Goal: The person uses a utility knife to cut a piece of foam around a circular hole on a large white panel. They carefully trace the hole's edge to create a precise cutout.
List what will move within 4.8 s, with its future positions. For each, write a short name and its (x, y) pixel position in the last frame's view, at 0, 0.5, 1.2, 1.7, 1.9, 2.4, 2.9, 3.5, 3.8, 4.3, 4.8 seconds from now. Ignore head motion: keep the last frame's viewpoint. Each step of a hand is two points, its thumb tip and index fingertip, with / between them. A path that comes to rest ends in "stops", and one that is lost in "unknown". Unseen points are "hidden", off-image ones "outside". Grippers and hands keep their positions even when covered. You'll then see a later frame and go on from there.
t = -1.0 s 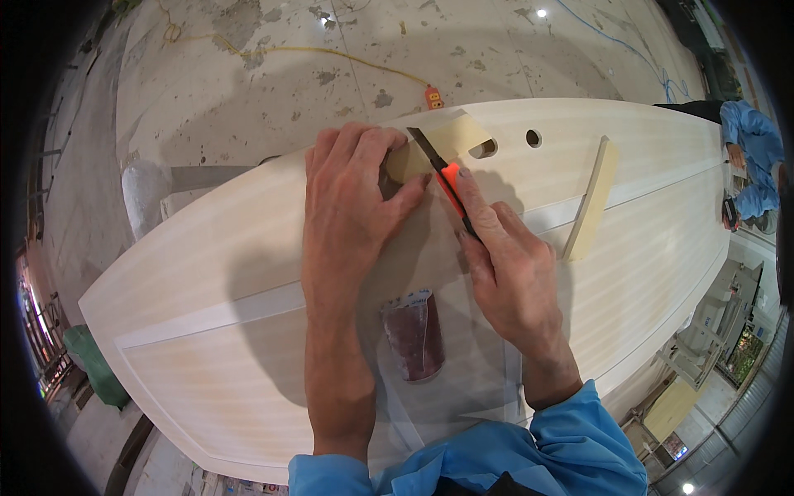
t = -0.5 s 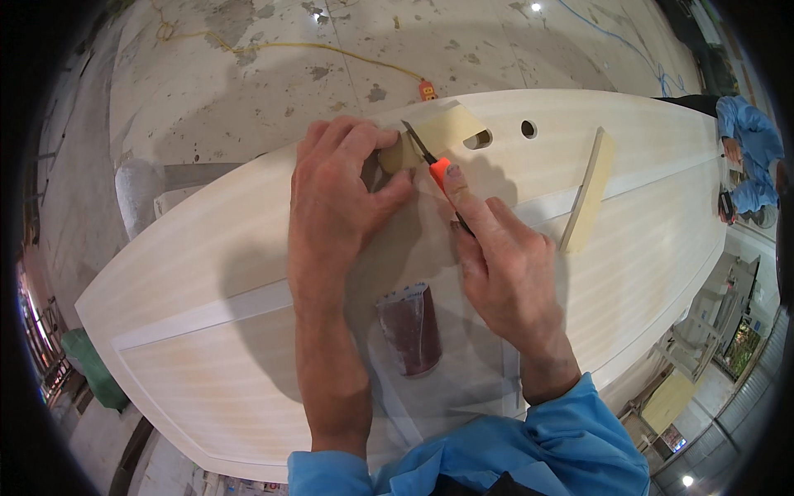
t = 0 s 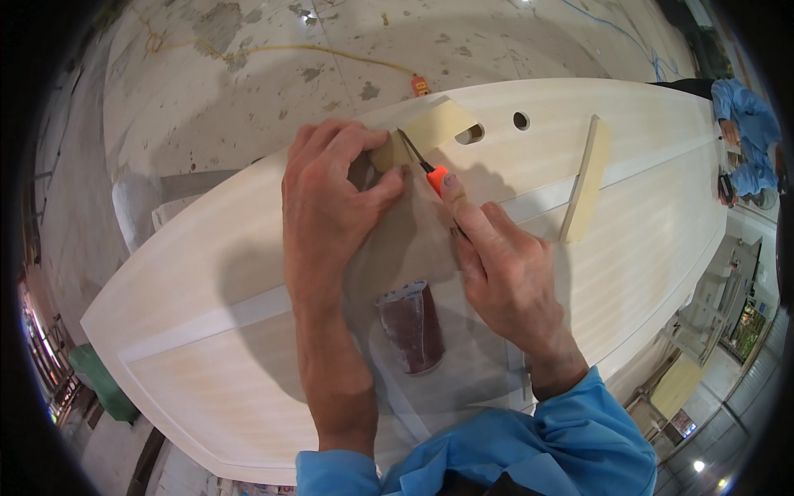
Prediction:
orange and black utility knife: (438, 181) (457, 207) (458, 186) (448, 182) (448, 182) (447, 181) (433, 171) (445, 191) (517, 206) (540, 216) (561, 218)
pale yellow foam strip: (423, 134) (423, 135) (430, 134) (432, 134) (433, 134) (433, 132) (425, 128) (416, 124) (418, 113) (441, 142) (422, 129)
left hand: (384, 174)/(375, 137) (388, 173)/(375, 138) (393, 171)/(385, 142) (391, 171)/(387, 144) (387, 171)/(387, 143) (394, 175)/(388, 144) (388, 167)/(382, 139) (382, 157)/(373, 130) (383, 152)/(372, 131) (398, 165)/(401, 143) (388, 159)/(396, 131)
right hand: (470, 249)/(448, 177) (479, 263)/(467, 204) (470, 235)/(476, 173) (460, 234)/(463, 169) unknown

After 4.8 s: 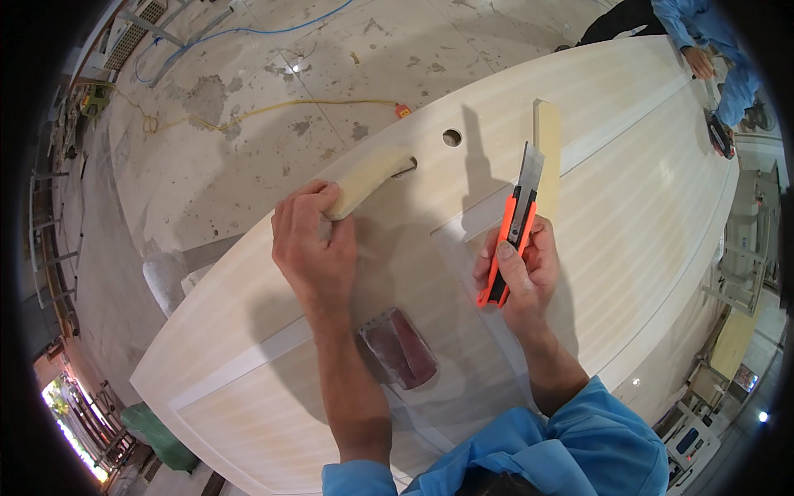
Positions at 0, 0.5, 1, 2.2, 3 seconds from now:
pale yellow foam strip: (366, 180) (385, 162) (384, 133) hidden hidden
left hand: (346, 213)/(342, 190) (375, 206)/(354, 177) (363, 166)/(342, 143) (363, 127)/(359, 124) (351, 144)/(344, 132)
right hand: (502, 239)/(506, 220) (499, 229)/(497, 208) (517, 210)/(502, 206) (512, 206)/(501, 212) (505, 208)/(490, 216)

